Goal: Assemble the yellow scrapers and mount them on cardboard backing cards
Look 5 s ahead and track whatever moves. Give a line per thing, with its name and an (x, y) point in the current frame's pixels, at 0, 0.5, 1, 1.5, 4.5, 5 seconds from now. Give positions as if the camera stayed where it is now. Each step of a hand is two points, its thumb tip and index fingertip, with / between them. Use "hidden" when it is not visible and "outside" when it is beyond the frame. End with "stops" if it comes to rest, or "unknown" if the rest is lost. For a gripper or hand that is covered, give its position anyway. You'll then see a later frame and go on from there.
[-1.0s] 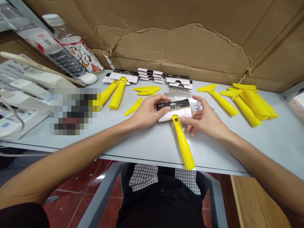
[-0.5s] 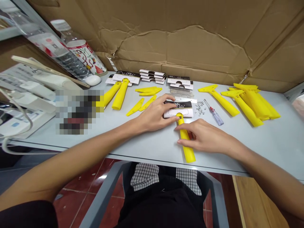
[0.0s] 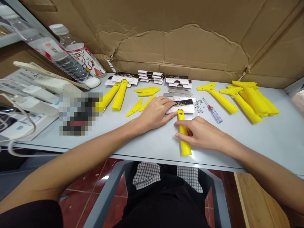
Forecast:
yellow scraper with backing card: (182, 124) (183, 122) (183, 122) (183, 122) (118, 96) (117, 86)
left hand: (176, 113)/(176, 105) (166, 115)/(168, 106) (170, 132)/(171, 119) (170, 132)/(171, 119) (132, 81)/(124, 77) (145, 82)/(145, 78)
right hand: (177, 135)/(176, 129) (186, 120)/(184, 114) (193, 139)/(189, 123) (192, 138)/(189, 124) (191, 140)/(189, 126) (212, 130)/(207, 122)

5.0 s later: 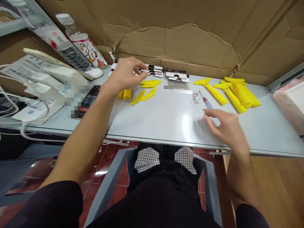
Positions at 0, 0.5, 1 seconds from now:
left hand: (147, 74)/(146, 70) (176, 108)/(179, 109) (168, 88)/(172, 89)
right hand: (204, 115)/(200, 110) (210, 91)/(210, 88) (211, 90)/(214, 83)

